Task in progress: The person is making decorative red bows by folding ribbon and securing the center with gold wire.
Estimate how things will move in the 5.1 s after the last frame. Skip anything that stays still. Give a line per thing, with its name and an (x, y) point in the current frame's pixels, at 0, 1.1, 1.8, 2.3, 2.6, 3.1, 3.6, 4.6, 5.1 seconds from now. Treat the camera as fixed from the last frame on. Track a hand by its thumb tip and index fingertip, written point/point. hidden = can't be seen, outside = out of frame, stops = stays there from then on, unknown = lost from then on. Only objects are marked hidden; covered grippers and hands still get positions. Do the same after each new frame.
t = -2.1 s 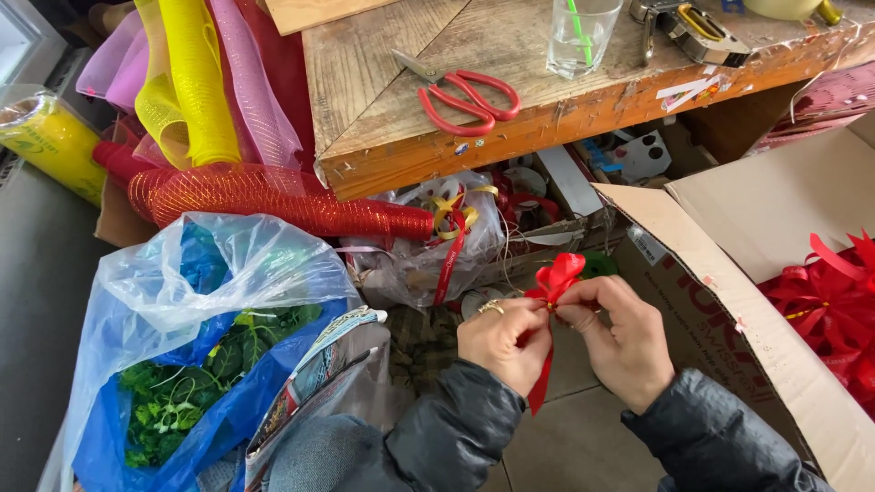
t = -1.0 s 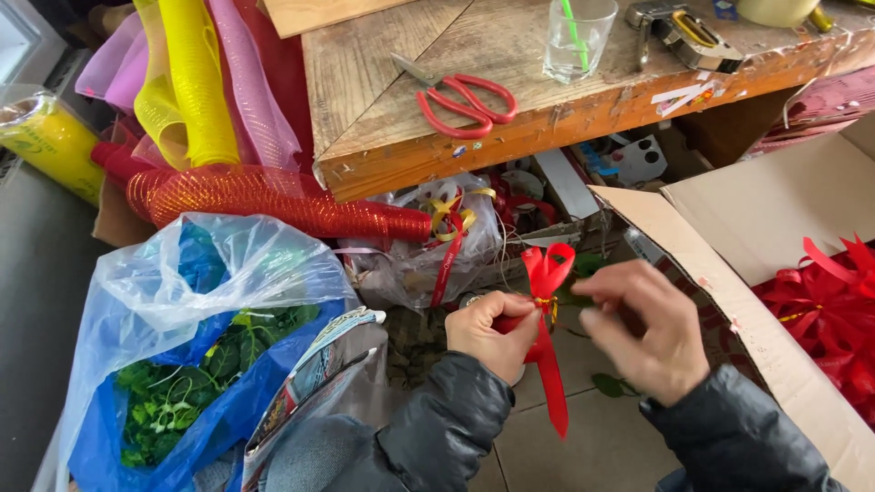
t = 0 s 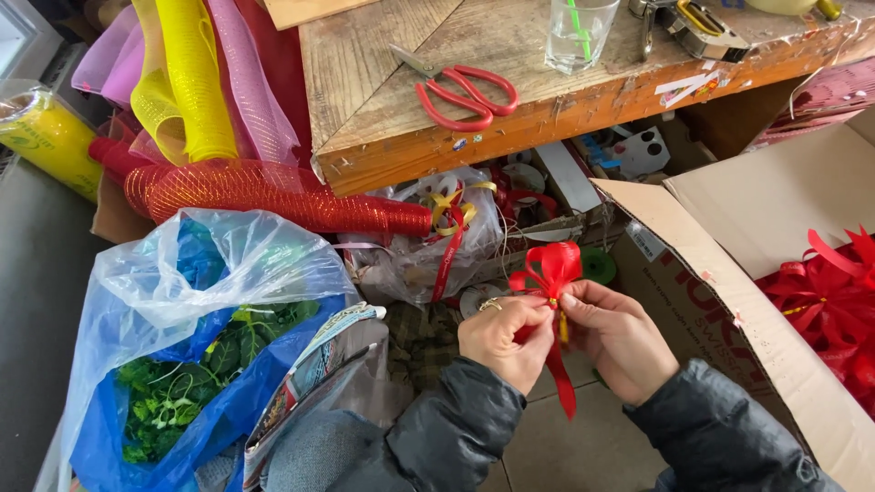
red ribbon bow: (551, 294) (546, 294) (541, 310) (553, 302) (550, 295) (547, 288) (559, 328) (560, 310) (565, 342)
left hand: (544, 310)/(541, 323) (539, 311)/(539, 308) (538, 324)/(534, 322) (542, 310)/(544, 296) (533, 301)/(542, 286) (524, 310)/(545, 305) (552, 302)/(523, 267) (549, 301)/(502, 314) (570, 323)/(520, 330)
right hand: (563, 299)/(562, 306) (562, 298)/(555, 300) (665, 276)/(662, 270) (783, 328)/(777, 326) (760, 317)/(771, 305) (604, 288)/(598, 269) (575, 300)/(578, 298) (585, 297)/(596, 271) (578, 293)/(571, 284)

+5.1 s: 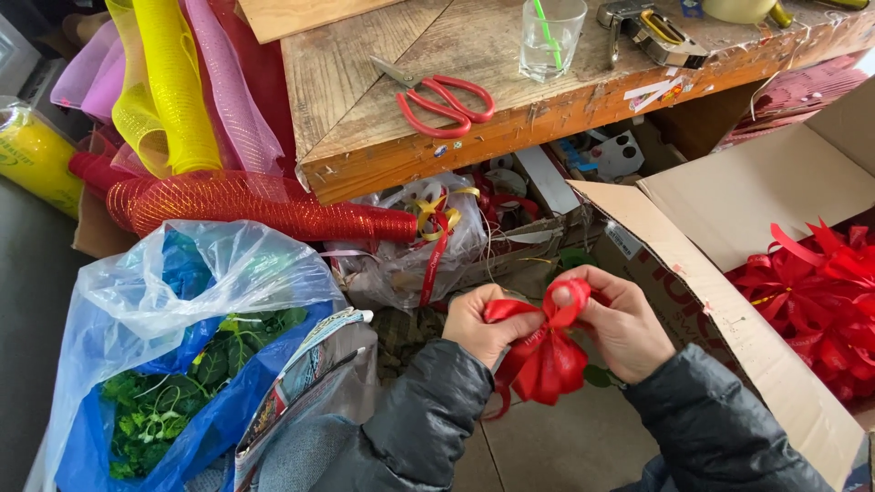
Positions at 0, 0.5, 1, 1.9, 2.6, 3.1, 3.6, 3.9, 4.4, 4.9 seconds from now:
red ribbon bow: (545, 339) (554, 334) (534, 325) (526, 303) (527, 307) (544, 315) (555, 315) (560, 315) (532, 298) (542, 305)
left hand: (550, 320)/(502, 329) (554, 322)/(545, 302) (536, 305)/(524, 302) (535, 306)/(516, 283) (520, 306)/(514, 283) (524, 296)/(528, 286) (536, 311)/(533, 310) (549, 320)/(532, 307) (525, 305)/(511, 295) (528, 315)/(523, 286)
right hand: (556, 291)/(549, 283) (552, 279)/(546, 279) (536, 309)/(538, 296) (562, 292)/(561, 251) (564, 303)/(553, 263) (559, 293)/(561, 290) (569, 277)/(569, 291) (564, 279)/(566, 289) (580, 283)/(567, 247) (548, 298)/(546, 291)

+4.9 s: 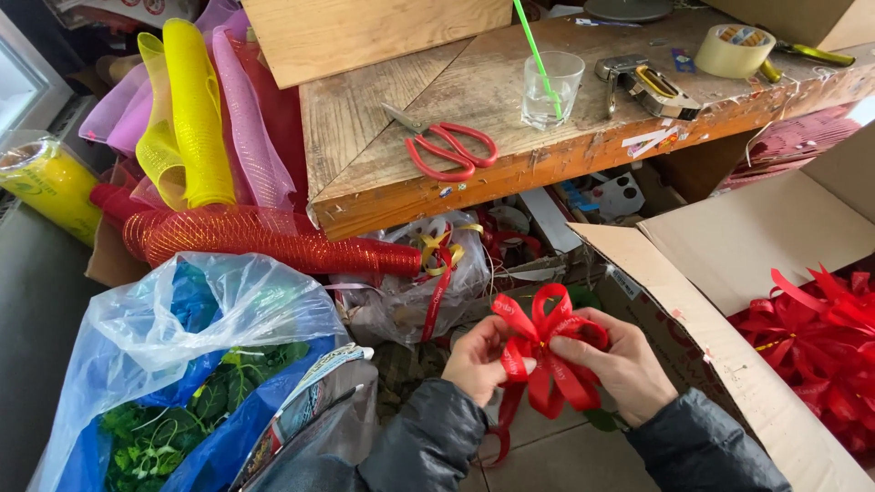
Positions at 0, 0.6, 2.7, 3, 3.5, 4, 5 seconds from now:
red ribbon bow: (545, 348) (569, 317) (681, 438) (503, 447) (420, 273) (414, 286) (464, 290)
red-handled scissors: (440, 145) (440, 145) (440, 145) (440, 145) (440, 145) (471, 167) (555, 390)
right hand: (552, 342)/(550, 335) (589, 315)/(597, 307) (722, 466)/(735, 447) (617, 407)/(618, 378) (496, 182)/(504, 191) (486, 188)/(485, 187) (555, 394)/(523, 373)

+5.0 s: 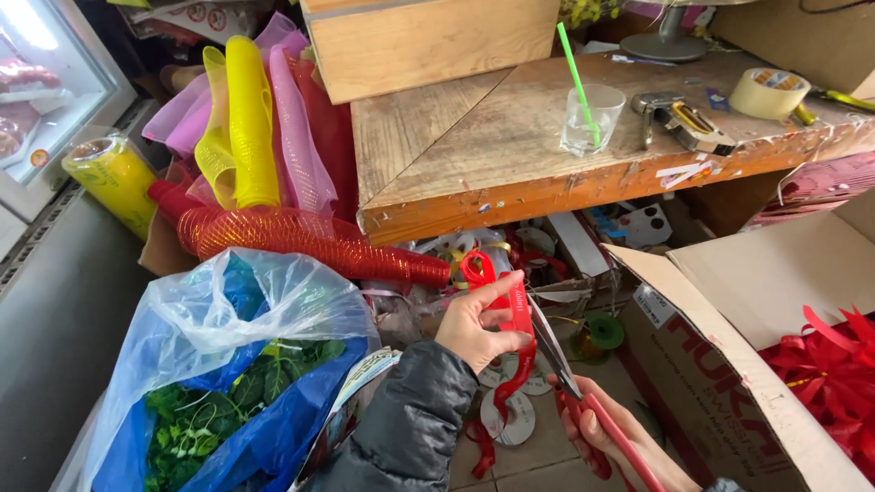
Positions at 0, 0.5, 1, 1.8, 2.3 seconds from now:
red ribbon bow: (498, 298) (511, 315) (508, 310) (513, 298) (501, 299)
left hand: (528, 340)/(520, 273) (531, 344)/(528, 275) (524, 334)/(512, 266) (543, 339)/(505, 268) (540, 337)/(500, 269)
right hand: (579, 402)/(546, 383) (575, 399)/(547, 396) (589, 406)/(547, 389) (579, 377)/(528, 383) (571, 379)/(525, 412)

